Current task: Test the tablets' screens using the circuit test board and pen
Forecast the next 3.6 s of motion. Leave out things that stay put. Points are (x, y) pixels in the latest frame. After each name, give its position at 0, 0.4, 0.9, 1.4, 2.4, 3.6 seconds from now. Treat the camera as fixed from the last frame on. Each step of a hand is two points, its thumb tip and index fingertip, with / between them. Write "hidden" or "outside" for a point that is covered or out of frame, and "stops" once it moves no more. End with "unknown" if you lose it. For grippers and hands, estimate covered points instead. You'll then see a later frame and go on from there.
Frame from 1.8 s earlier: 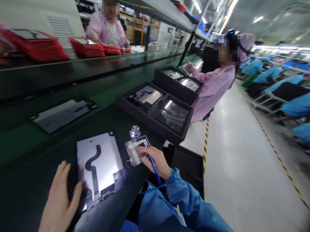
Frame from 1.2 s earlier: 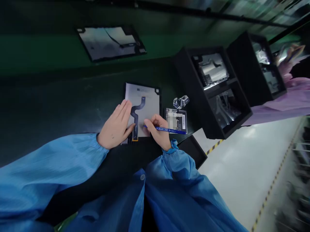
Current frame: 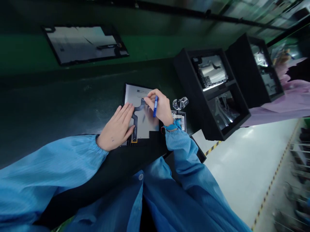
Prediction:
blue pen: (155, 106) (178, 114) (181, 127) (184, 129) (184, 129) (181, 130)
left hand: (135, 125)/(136, 106) (154, 112)/(153, 107) (163, 123)/(162, 122) stops
right hand: (145, 96)/(149, 98) (159, 106)/(167, 104) (175, 115)/(170, 112) (178, 115)/(173, 114) (178, 116)/(174, 114) (174, 119)/(173, 114)

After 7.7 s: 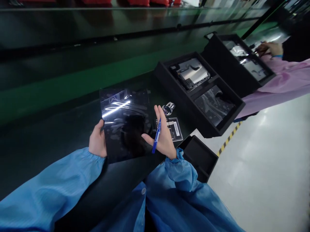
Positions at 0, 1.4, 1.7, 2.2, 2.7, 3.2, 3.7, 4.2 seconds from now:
tablet screen panel with flex cable: (127, 125) (133, 127) (134, 127) (134, 129) (134, 131) (133, 133) (138, 132) (134, 126)
blue pen: (157, 136) (157, 131) (174, 139) (149, 110) (158, 102) (159, 100) (159, 100) (178, 99)
clear protective film: (126, 124) (131, 114) (133, 121) (127, 120) (102, 109) (103, 110) (99, 109) (134, 125)
left hand: (106, 119)/(119, 122) (112, 127)/(113, 129) (110, 130)/(105, 130) unknown
right hand: (144, 132)/(158, 106) (140, 121)/(148, 125) (155, 131)/(160, 132) (122, 102)/(137, 114) (144, 114)/(144, 82) (146, 89)/(141, 91) (145, 89)/(140, 92) (171, 85)/(168, 85)

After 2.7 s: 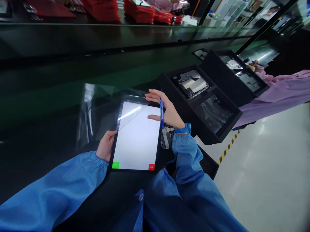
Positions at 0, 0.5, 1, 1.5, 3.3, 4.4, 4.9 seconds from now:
blue pen: (162, 110) (161, 108) (161, 107) (179, 107) (176, 135) (172, 126) (181, 133)
clear protective film: (110, 115) (109, 115) (105, 114) (136, 130) hidden hidden hidden
right hand: (148, 120)/(149, 91) (150, 97)/(145, 98) (149, 97)/(143, 99) (173, 95)/(170, 94) (173, 127)/(170, 127) (168, 121)/(168, 115) (178, 125)/(178, 119)

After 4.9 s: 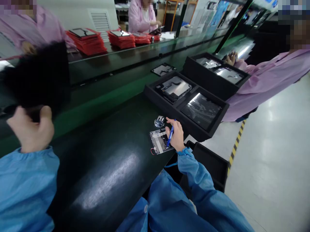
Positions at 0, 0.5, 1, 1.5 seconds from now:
tablet screen panel with flex cable: hidden (72, 109) (98, 111) hidden
blue pen: (170, 135) (173, 135) (172, 141) (171, 142)
right hand: (167, 127)/(165, 122) (168, 127)/(167, 124) (170, 130)/(168, 131) (169, 131)/(169, 134)

